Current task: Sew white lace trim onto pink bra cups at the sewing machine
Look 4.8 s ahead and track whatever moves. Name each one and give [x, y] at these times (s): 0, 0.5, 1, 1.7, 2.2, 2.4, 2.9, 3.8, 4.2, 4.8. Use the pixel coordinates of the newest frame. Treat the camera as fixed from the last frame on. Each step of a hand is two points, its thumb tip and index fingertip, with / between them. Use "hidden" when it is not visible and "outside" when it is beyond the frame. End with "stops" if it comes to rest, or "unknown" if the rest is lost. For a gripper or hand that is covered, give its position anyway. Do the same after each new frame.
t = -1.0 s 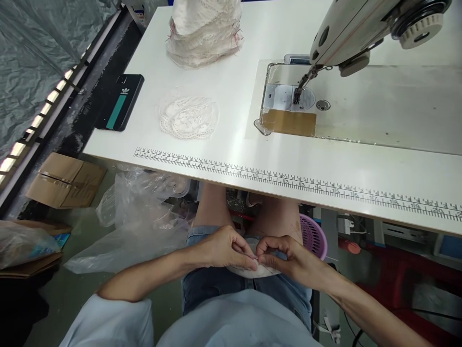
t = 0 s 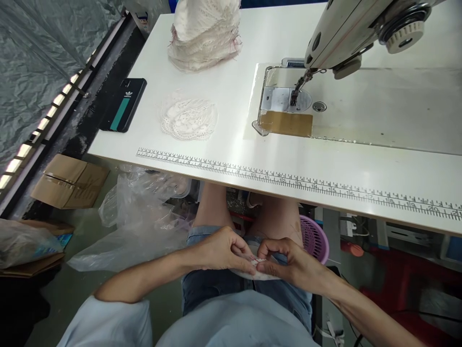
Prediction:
red and yellow handled scissors: outside outside outside outside outside outside outside outside outside [446, 253]
white lace cup piece: [255, 267] [254, 268] [256, 267] [256, 271] [259, 272] [260, 273] [260, 269] [285, 274] [290, 260] [273, 266]
left hand: [259, 275]/[256, 266] [261, 275]/[257, 266] [259, 270]/[256, 265] [258, 274]/[252, 267] [270, 278]/[254, 270] [271, 275]/[260, 272] [270, 270]/[257, 267] [297, 273]/[274, 265] [301, 258]/[279, 248] [276, 264]/[257, 250]
right hand: [255, 266]/[262, 270] [257, 272]/[264, 271] [256, 273]/[261, 267] [257, 263]/[261, 275] [256, 264]/[261, 274] [260, 266]/[266, 274] [263, 266]/[270, 272] [297, 273]/[299, 280] outside unknown

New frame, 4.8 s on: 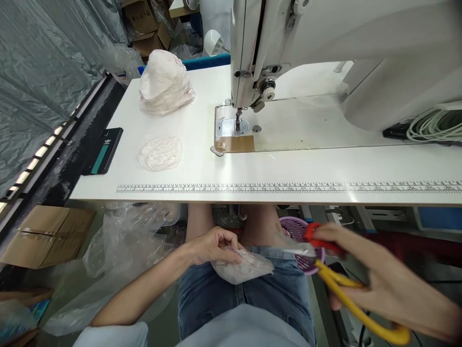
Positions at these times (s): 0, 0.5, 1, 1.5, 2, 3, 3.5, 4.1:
red and yellow handled scissors: [344, 217] [286, 272] [278, 265] [274, 266] [270, 264] [271, 259] [268, 260] [271, 252]
white lace cup piece: [244, 266] [237, 266] [232, 261] [231, 263] [232, 262] [234, 258] [235, 261] [237, 257]

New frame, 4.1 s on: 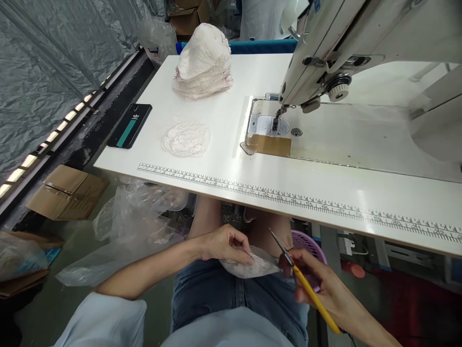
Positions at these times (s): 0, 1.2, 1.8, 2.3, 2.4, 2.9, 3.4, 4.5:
red and yellow handled scissors: [299, 274] [284, 267] [297, 286] [295, 284] [295, 284] [293, 282] [295, 283] hidden
right hand: [286, 285]/[283, 264] [269, 274]/[272, 256] [286, 294]/[289, 277] [283, 294]/[287, 276] stops

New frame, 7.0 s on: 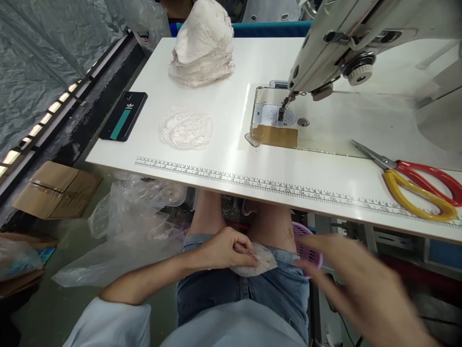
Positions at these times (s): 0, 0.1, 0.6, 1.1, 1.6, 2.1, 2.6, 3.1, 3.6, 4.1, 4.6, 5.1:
white lace cup piece: [253, 261] [253, 266] [255, 272] [259, 272] [261, 272] [264, 268] [257, 270] [258, 267] stops
left hand: [263, 268]/[257, 262] [264, 268]/[259, 263] [263, 279]/[263, 272] [257, 279]/[257, 274] [253, 279]/[254, 275] [260, 279]/[259, 275] [257, 274]/[254, 275] [248, 270]/[250, 270] [241, 266]/[250, 269] [244, 273]/[249, 269] [258, 277]/[253, 273] [259, 272]/[254, 272]
right hand: [305, 258]/[297, 237] [264, 275]/[264, 262] [263, 271]/[263, 277] [264, 266]/[265, 271] [276, 263]/[274, 267] [278, 266]/[278, 270] [263, 272]/[265, 273] [270, 268]/[270, 268] [267, 265]/[267, 268] [267, 263]/[268, 266] [258, 264]/[262, 268] [258, 270]/[262, 271]

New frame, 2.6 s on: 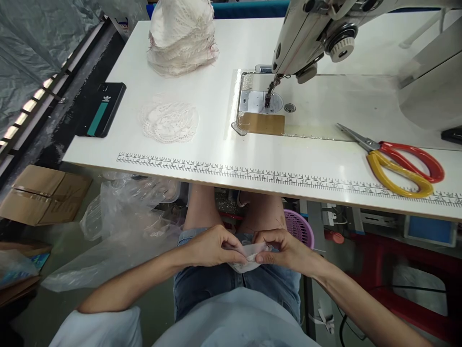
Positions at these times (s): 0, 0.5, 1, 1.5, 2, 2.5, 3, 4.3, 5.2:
left hand: [248, 261]/[246, 262] [239, 258]/[242, 258] [234, 255]/[242, 257] [236, 262]/[242, 257] [249, 264]/[245, 260] [250, 259]/[246, 259] [248, 263]/[246, 260] [241, 262]/[238, 262] [242, 263]/[241, 259]
right hand: [254, 259]/[256, 260] [261, 255]/[261, 255] [258, 252]/[259, 254] [258, 250]/[260, 253] [249, 252]/[254, 255] [249, 257]/[253, 258] [246, 258]/[254, 260] [248, 253]/[254, 257] [247, 266]/[247, 257]

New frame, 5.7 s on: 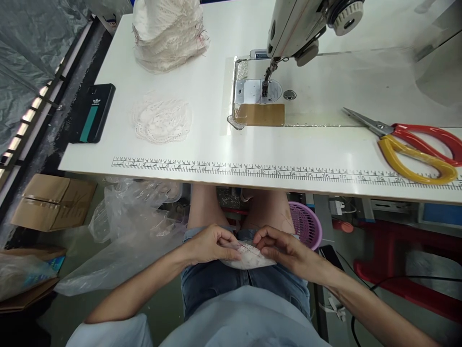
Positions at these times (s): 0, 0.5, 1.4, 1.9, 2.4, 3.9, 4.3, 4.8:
white lace cup piece: [248, 256] [246, 258] [242, 220] [266, 237] [255, 247] [260, 239] [259, 239] [265, 238]
sheer pale pink cup fabric piece: hidden hidden [184, 164] [163, 129] stops
left hand: [245, 259]/[243, 254] [246, 259]/[244, 256] [178, 110]/[184, 114] [287, 249]/[278, 222] [272, 246]/[264, 244] [273, 240]/[266, 242] [270, 236]/[265, 237] [261, 242]/[270, 242]
right hand: [260, 246]/[255, 247] [256, 257]/[255, 252] [277, 216]/[278, 220] [280, 226]/[278, 234] [267, 235]/[264, 236] [325, 229]/[318, 231] [269, 238]/[272, 240] [278, 257]/[277, 253]

